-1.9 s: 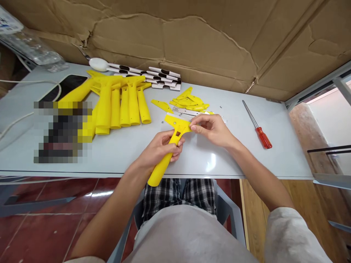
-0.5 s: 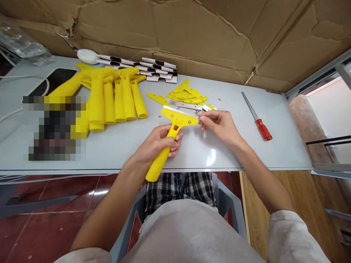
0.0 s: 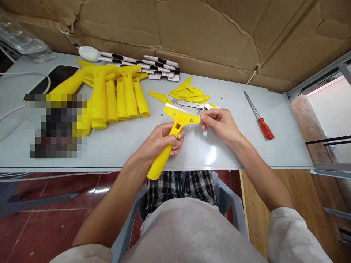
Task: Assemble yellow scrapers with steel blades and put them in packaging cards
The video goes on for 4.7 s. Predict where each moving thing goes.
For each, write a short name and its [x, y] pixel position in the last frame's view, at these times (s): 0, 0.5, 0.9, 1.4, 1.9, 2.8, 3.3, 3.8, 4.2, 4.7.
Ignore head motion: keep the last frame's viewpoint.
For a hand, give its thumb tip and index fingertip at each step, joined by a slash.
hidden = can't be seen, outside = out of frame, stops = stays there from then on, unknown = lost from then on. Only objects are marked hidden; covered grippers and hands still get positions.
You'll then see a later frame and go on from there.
red-handled screwdriver: [259, 118] [259, 118] [258, 120] [250, 127] [240, 125] [247, 121] [247, 117] [248, 111] [248, 109] [249, 114]
right hand: [196, 117]/[199, 118] [206, 115]/[202, 117] [256, 125]/[258, 118] [261, 135]/[261, 130] [250, 133]/[248, 129] [254, 127]/[255, 123] unknown

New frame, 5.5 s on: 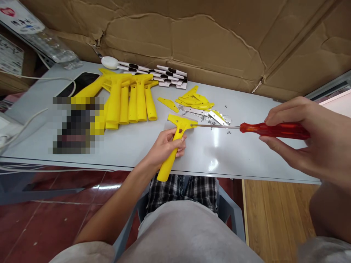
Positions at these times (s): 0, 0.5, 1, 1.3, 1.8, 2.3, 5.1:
right hand: [263, 138]/[268, 128] [262, 127]/[266, 120] [271, 135]/[265, 129] [265, 137]/[268, 124] [271, 139]/[265, 139] [266, 143]/[256, 135] unknown

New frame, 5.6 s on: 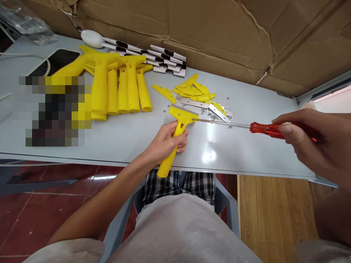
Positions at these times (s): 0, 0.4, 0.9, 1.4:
right hand: [283, 128]/[281, 121] [264, 138]/[264, 133] [276, 128]/[284, 124] unknown

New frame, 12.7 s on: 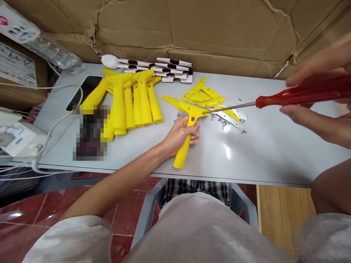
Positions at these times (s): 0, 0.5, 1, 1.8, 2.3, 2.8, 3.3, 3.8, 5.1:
yellow scraper with steel blade: [188, 133] [188, 133] [178, 145] [187, 144] [199, 143] stops
red-handled screwdriver: hidden hidden [318, 131] [272, 124] [262, 120] stops
left hand: [201, 135]/[195, 127] [202, 136]/[195, 129] [193, 149]/[186, 141] [198, 136]/[194, 128] [207, 127]/[197, 124] [181, 142]/[178, 139] [178, 142]/[178, 143] [178, 137]/[178, 128] [176, 128]/[182, 119]

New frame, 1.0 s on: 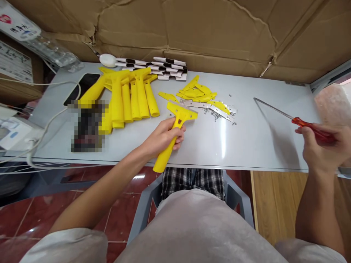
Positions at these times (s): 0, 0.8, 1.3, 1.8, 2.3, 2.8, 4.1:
yellow scraper with steel blade: [173, 134] [182, 136] [193, 135] stops
red-handled screwdriver: [295, 120] [258, 117] [249, 113] stops
left hand: [187, 137]/[181, 131] [191, 128]/[188, 121] [200, 120]/[191, 118] [176, 134]/[173, 133] [173, 134]/[174, 136] [173, 130]/[173, 122] [171, 121]/[177, 114]
right hand: [300, 128]/[308, 127] [263, 127]/[263, 123] [251, 125]/[252, 119] [248, 127]/[247, 120] [218, 120]/[217, 123] [217, 118]/[220, 122] [214, 120]/[213, 123]

